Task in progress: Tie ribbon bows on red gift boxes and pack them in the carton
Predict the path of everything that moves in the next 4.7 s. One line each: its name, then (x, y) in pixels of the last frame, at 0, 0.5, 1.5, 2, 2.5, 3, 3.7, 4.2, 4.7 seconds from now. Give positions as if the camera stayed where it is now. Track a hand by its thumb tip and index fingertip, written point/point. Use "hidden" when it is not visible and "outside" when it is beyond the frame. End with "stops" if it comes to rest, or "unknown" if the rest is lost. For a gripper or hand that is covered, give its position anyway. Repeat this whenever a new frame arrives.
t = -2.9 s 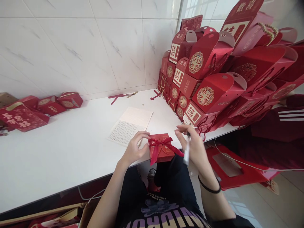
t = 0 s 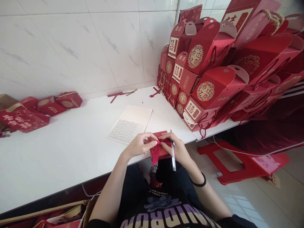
clear pen with black tip: (173, 151) (173, 151) (174, 151) (183, 147) (184, 144) (187, 149) (189, 156) (198, 165) (187, 146)
left hand: (157, 141)/(157, 144) (155, 141)/(152, 147) (149, 139)/(150, 136) (150, 138)/(149, 144) (151, 138)/(145, 147) (148, 136)/(147, 140) (162, 140)/(161, 142) (161, 140)/(161, 142) (154, 139)/(151, 144)
right hand: (162, 142)/(161, 140) (162, 142)/(161, 139) (162, 142)/(161, 139) (171, 136)/(173, 133) (170, 135)/(172, 134) (176, 137)/(179, 138) (174, 143)/(180, 147) (179, 150)/(186, 153) (172, 135)/(176, 137)

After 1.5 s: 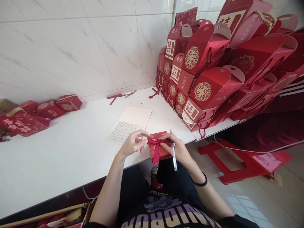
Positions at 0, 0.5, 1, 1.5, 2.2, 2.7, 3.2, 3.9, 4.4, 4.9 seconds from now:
clear pen with black tip: (173, 151) (183, 147) (183, 145) (186, 149) (189, 157) (197, 165) (187, 146) (187, 162) (180, 175) (177, 188)
left hand: (148, 140)/(149, 137) (150, 139)/(148, 145) (151, 139)/(145, 148) (147, 137)/(146, 141) (161, 141)/(160, 143) (161, 141)/(160, 142) (153, 139)/(150, 145) (152, 138)/(150, 141) (163, 140)/(162, 140) (162, 140)/(161, 141)
right hand: (161, 143)/(161, 140) (170, 136)/(172, 133) (169, 135)/(171, 135) (175, 137)/(178, 138) (174, 143)/(180, 147) (178, 150)/(186, 153) (171, 135)/(175, 137) (174, 147)/(181, 148) (166, 163)/(171, 168) (170, 166)/(170, 172)

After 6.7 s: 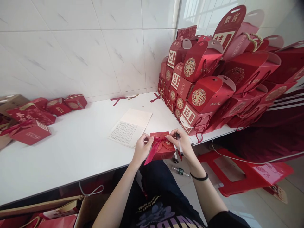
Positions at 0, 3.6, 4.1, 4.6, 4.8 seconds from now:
clear pen with black tip: (180, 146) hidden hidden (166, 152) (169, 144)

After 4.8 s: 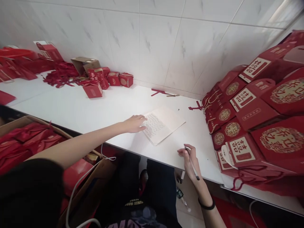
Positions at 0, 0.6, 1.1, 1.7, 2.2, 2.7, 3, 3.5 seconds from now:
clear pen with black tip: (192, 163) (174, 124) (172, 125) (172, 126) (172, 126) (173, 126) (182, 120) (181, 121)
open lined notebook: (162, 124) (167, 129) (170, 128) (166, 123) stops
left hand: (145, 127)/(147, 120) (165, 118)/(164, 114) (165, 118)/(165, 114) (165, 118)/(165, 114) (165, 118)/(165, 114) (165, 118)/(165, 114) (165, 118)/(164, 114) (151, 106)/(153, 106)
right hand: (185, 149)/(183, 147) (160, 121)/(163, 125) (160, 124)/(166, 128) (160, 125)/(166, 129) (161, 125)/(166, 128) (162, 125)/(167, 129) (172, 118)/(177, 123) (170, 116)/(169, 122)

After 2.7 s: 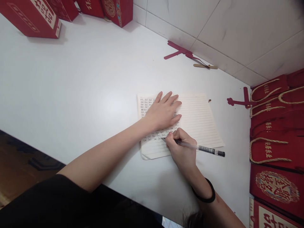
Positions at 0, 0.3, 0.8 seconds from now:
clear pen with black tip: (195, 146) (222, 141) (213, 138)
left hand: (179, 115)/(179, 105) (179, 116)/(179, 105) (157, 86)/(161, 85)
right hand: (170, 134)/(178, 146) (197, 127)/(205, 139) (194, 123)/(185, 128)

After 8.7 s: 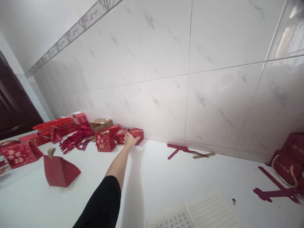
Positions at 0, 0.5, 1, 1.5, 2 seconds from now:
red gift box with gold rope handle: (136, 136) (146, 155) (120, 184) outside hidden
left hand: (139, 139)/(129, 132) (138, 175)/(140, 155) unknown

